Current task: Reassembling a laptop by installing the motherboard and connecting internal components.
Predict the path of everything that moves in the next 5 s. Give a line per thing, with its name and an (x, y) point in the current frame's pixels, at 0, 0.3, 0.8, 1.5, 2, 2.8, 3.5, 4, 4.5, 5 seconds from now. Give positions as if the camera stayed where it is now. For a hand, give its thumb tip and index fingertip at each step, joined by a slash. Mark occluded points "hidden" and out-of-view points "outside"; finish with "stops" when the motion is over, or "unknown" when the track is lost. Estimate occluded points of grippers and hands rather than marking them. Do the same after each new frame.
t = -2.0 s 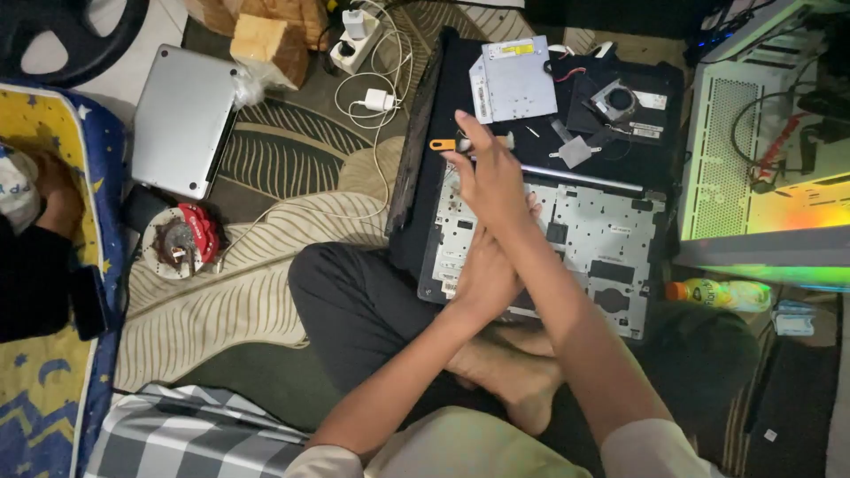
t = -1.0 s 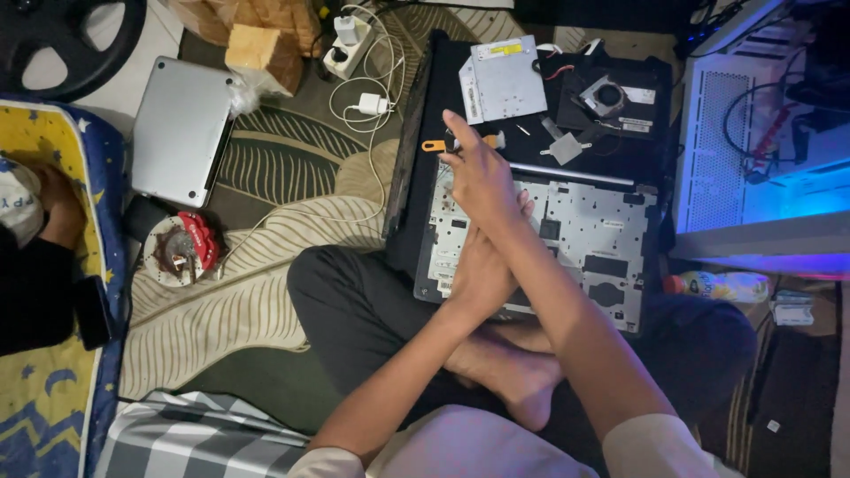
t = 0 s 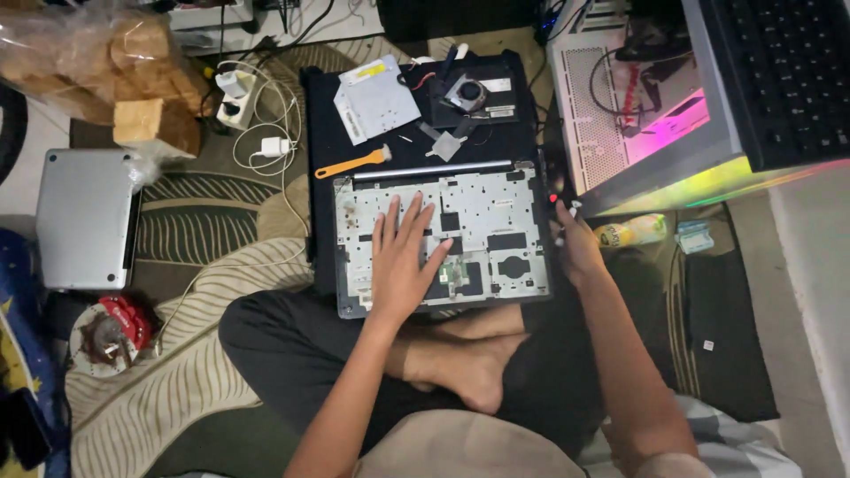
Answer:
black and white screwdriver: (568, 223) (567, 211) (601, 172) (587, 211) (578, 237) (569, 231) (608, 251) (609, 280) stops
green laptop motherboard: hidden hidden (554, 148) (489, 210) (493, 211) (490, 203) stops
left hand: (453, 242)/(435, 207) (452, 240)/(434, 205) (452, 238)/(434, 205) (452, 239)/(436, 206) (453, 242)/(441, 223) (469, 240)/(440, 196) (465, 238)/(435, 195) (376, 142)/(377, 139) (380, 125)/(379, 122) (365, 117)/(368, 116)
right hand: (548, 194)/(551, 202) (543, 182)/(547, 197) (568, 171)/(589, 173) (536, 230)/(529, 228) (551, 223)/(564, 223) (539, 222)/(554, 216) (602, 247)/(602, 241) (601, 274)/(626, 256) stops

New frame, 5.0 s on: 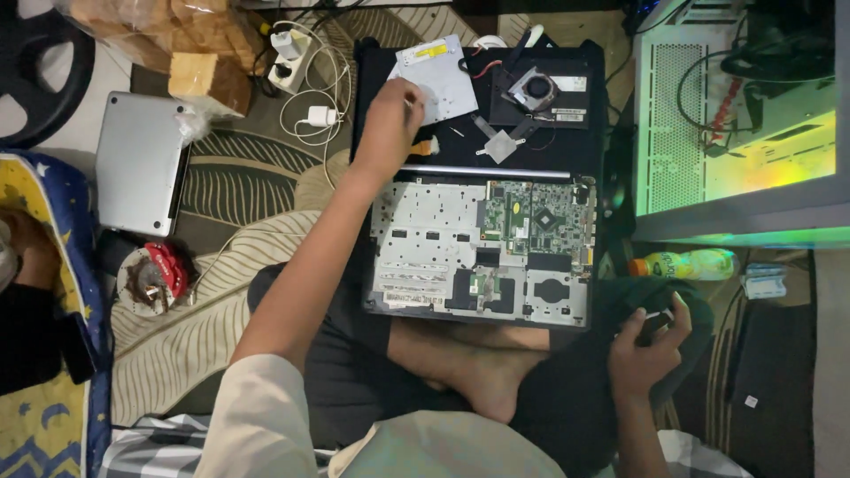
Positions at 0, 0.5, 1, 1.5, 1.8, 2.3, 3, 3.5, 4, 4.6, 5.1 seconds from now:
black and white screwdriver: (653, 320) (683, 323) (663, 364) (632, 373) (620, 376) (643, 325) (647, 169) (633, 167) (630, 167) (642, 165) (600, 158)
left hand: (418, 103)/(421, 103) (452, 260)/(454, 258) (530, 346)/(522, 320) (525, 351)/(511, 318) (527, 352)/(513, 323) (526, 334)/(520, 286) (506, 253)/(503, 211) (506, 254)/(502, 213) (505, 253)/(500, 209) (505, 253)/(500, 209) (503, 254)/(494, 204)
right hand: (646, 311)/(675, 298) (672, 310)/(719, 311) (628, 354)/(758, 375) (595, 364)/(701, 376) (563, 357)/(682, 375) (599, 325)/(724, 316) (627, 177)/(694, 147) (613, 178)/(671, 145) (602, 176)/(661, 146) (617, 179)/(680, 142) (570, 170)/(647, 133)

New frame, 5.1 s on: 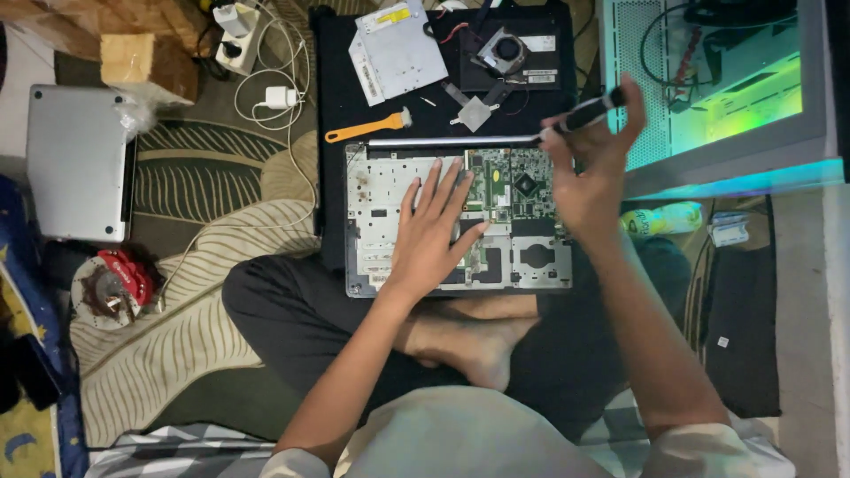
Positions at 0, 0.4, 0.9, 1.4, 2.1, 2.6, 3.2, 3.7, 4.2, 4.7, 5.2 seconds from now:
black and white screwdriver: (579, 116) (497, 125) (484, 131) stops
left hand: (487, 225)/(473, 174) (484, 224)/(470, 176) (485, 222)/(471, 177) (484, 221)/(470, 177) (486, 220)/(471, 177) (486, 222)/(471, 178) (486, 221)/(471, 178) (484, 220)/(470, 177) (484, 220)/(471, 177) (415, 120)/(418, 109) (394, 87)/(395, 76)
right hand: (549, 132)/(625, 85) (483, 142)/(518, 91) (471, 147)/(494, 97) (484, 147)/(517, 103) (475, 152)/(506, 112) (469, 147)/(513, 103) (463, 146)/(501, 104) (469, 144)/(502, 106) stops

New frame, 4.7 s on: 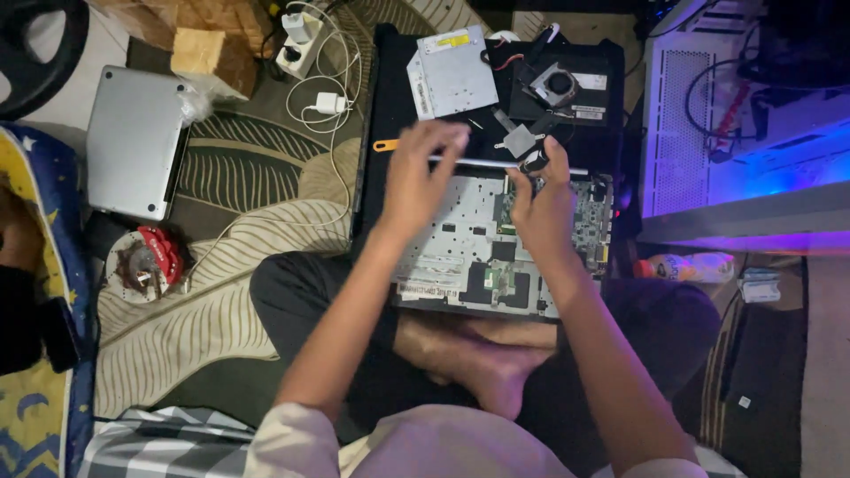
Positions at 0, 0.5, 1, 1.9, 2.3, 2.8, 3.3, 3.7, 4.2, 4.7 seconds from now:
black and white screwdriver: (531, 161) (533, 160) (535, 158) (540, 152) (552, 200) (539, 208) stops
left hand: (465, 141)/(469, 131) (444, 108)/(447, 97) (453, 109)/(457, 107) (483, 216)/(478, 217) (475, 221)/(466, 219) (478, 224)/(462, 193) (478, 225)/(463, 196) (479, 223)/(479, 216) stops
right hand: (513, 171)/(550, 140) (515, 173)/(550, 143) (515, 171)/(556, 137) (515, 163)/(563, 128) (530, 201)/(610, 177) (513, 210)/(579, 189) (512, 209)/(580, 190) (509, 210)/(577, 190) (510, 211)/(579, 193) (508, 217)/(579, 202)

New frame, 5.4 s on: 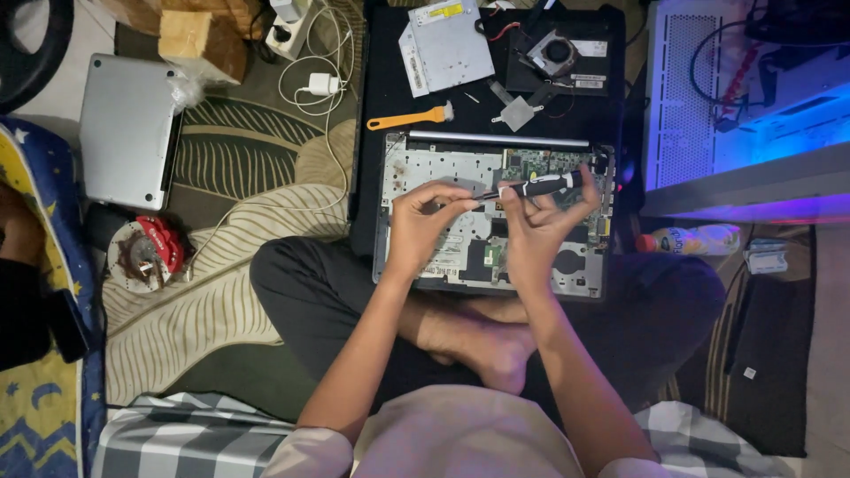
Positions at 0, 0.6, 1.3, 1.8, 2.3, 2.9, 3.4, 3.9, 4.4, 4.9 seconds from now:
black and white screwdriver: (538, 186) (542, 185) (541, 184) (673, 161) (670, 141) (650, 142) (655, 139) (658, 132) (653, 138) (654, 140)
left hand: (480, 201)/(473, 190) (480, 201)/(470, 174) (477, 199)/(470, 175) (514, 222)/(512, 186) (522, 230)/(517, 187) (520, 230)/(518, 186) (519, 229)/(517, 187) (521, 228)/(519, 186) (521, 227)/(519, 185) (520, 227)/(513, 179)
right hand: (510, 192)/(580, 173) (516, 186)/(589, 169) (514, 194)/(584, 175) (632, 158)/(734, 156) (645, 149)/(718, 116) (621, 152)/(693, 113) (627, 156)/(698, 113) (629, 143)/(690, 102) (629, 150)/(688, 113) (630, 152)/(693, 116)

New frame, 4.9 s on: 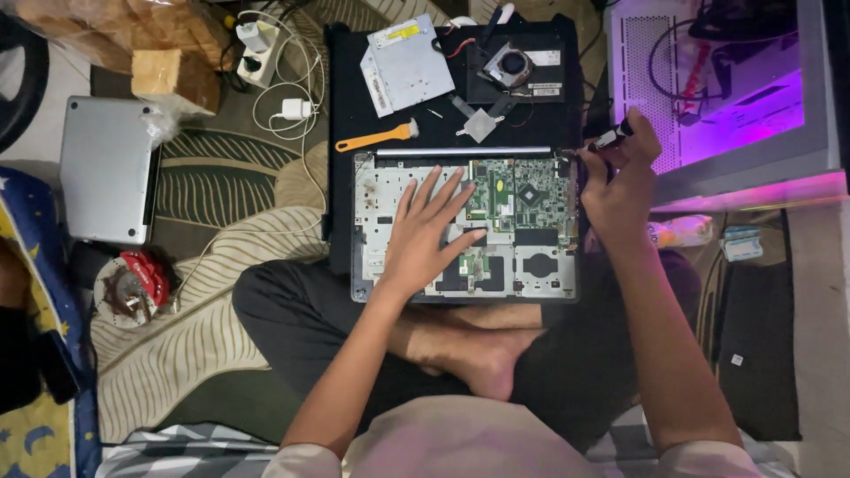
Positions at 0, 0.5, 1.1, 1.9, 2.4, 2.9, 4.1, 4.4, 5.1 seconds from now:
black and white screwdriver: (607, 138) (606, 139) (497, 123) (553, 200) (551, 222) (548, 194) (423, 273) stops
small gray metal heatsink plate: (478, 125) (478, 125) (475, 128) (540, 185) (533, 199) (532, 197) (381, 209) (390, 208) (398, 207)
left hand: (486, 232)/(476, 186) (486, 231)/(475, 187) (480, 230)/(473, 188) (482, 228)/(474, 188) (482, 229)/(473, 189) (483, 229)/(473, 190) (380, 210)/(382, 224) (390, 214)/(390, 223) (399, 215)/(397, 213)
right hand: (587, 151)/(638, 113) (589, 150)/(642, 111) (483, 125)/(484, 80) (547, 187)/(548, 179) (545, 225)/(533, 191) (522, 212)/(547, 181) (388, 132)/(382, 123) (396, 139)/(395, 131) (520, 192)/(518, 191)

